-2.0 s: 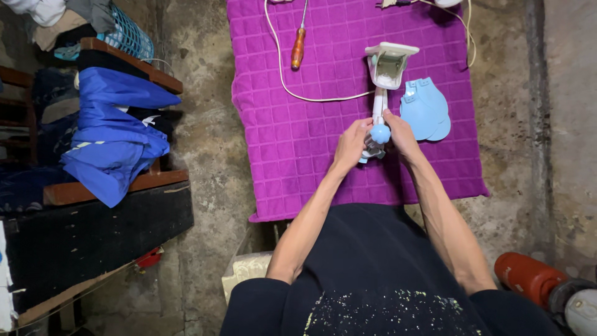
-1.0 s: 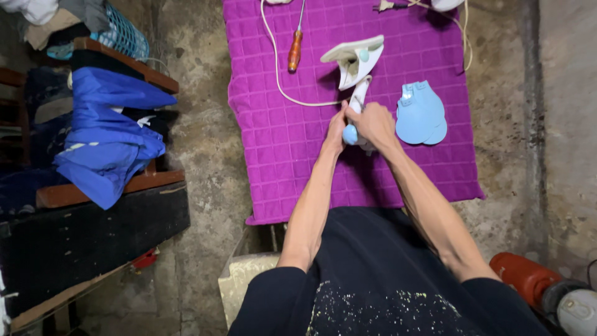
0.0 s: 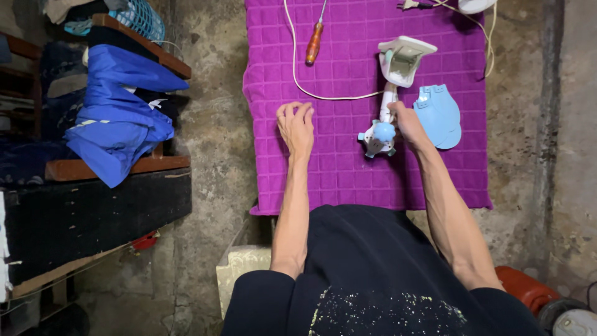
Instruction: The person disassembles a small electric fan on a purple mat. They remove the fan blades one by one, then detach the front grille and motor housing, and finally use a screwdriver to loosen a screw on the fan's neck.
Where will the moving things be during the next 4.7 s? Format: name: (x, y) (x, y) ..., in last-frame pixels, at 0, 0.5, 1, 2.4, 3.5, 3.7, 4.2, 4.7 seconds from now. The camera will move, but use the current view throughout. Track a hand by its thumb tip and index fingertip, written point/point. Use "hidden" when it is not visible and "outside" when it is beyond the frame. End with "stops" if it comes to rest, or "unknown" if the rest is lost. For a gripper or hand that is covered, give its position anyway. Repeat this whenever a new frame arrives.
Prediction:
white and blue fan body: (389, 101) (386, 101) (382, 102) (379, 104) (382, 103) (382, 104) (379, 104) (374, 104)
small black-handled screwdriver: hidden hidden (405, 115) (390, 118) (395, 118) (387, 116) (397, 128) (395, 129)
left hand: (312, 111)/(310, 106) (326, 109)/(325, 104) (380, 105)/(377, 115) (377, 113)/(379, 120) (377, 122)/(380, 114) (378, 123)/(382, 116) (375, 121)/(372, 112) (368, 121)/(371, 110)
right hand: (393, 104)/(389, 122) (389, 108)/(388, 125) (394, 117)/(390, 124) (386, 122)/(384, 132) (387, 122)/(389, 121) (383, 120)/(387, 125) (399, 115)/(391, 130) (391, 130)/(381, 124)

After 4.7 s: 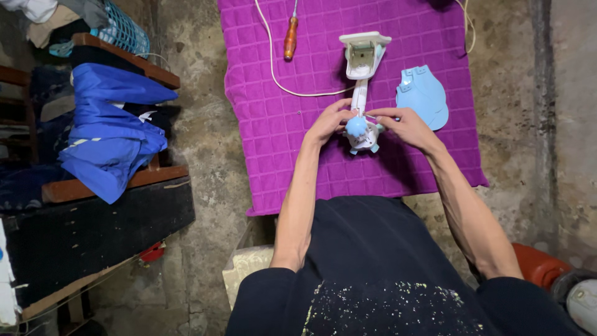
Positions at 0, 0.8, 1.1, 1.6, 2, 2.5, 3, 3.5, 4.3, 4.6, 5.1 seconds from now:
small black-handled screwdriver: (382, 118) (375, 116) (378, 118) (376, 119) (373, 119) (369, 121) (367, 121) stops
left hand: (355, 113)/(358, 101) (354, 116)/(360, 105) (353, 113)/(358, 105) (352, 114)/(360, 106) (348, 115)/(355, 108) (346, 115)/(352, 110) (345, 117)/(351, 111) (345, 115)/(351, 108) (341, 113)/(348, 107) stops
right hand: (379, 120)/(369, 114) (376, 115)/(366, 120) (377, 123)/(368, 115) (377, 115)/(366, 120) (373, 124)/(362, 108) (375, 127)/(358, 109) (367, 125)/(361, 111) (369, 113)/(361, 123) (364, 125)/(363, 118) (363, 116)/(360, 123) (361, 125)/(354, 115)

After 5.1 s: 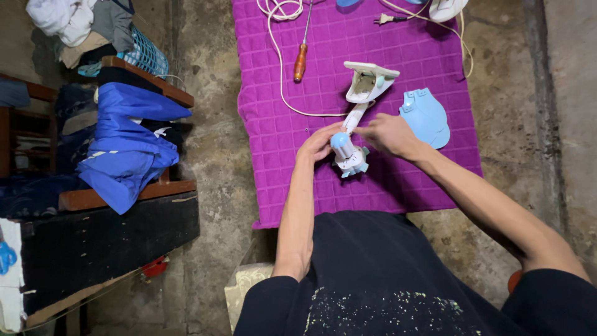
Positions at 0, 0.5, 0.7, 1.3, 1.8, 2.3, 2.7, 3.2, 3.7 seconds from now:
small black-handled screwdriver: (366, 133) (364, 134) (367, 134) (365, 133) (370, 134) (383, 138) (391, 141) (391, 141) hidden
left hand: (342, 129)/(348, 123) (343, 130)/(349, 124) (343, 131)/(347, 126) (344, 131)/(348, 128) (344, 131)/(346, 131) (343, 127)/(345, 132) (345, 128)/(348, 132) (343, 128)/(347, 131) (353, 131)/(355, 135)
right hand: (363, 139)/(356, 130) (375, 140)/(358, 131) (368, 139)/(358, 127) (367, 138)/(361, 131) (370, 133)/(363, 130) (378, 136)/(374, 131) (358, 124)/(356, 140) (353, 133)/(357, 134) (363, 129)/(363, 137)

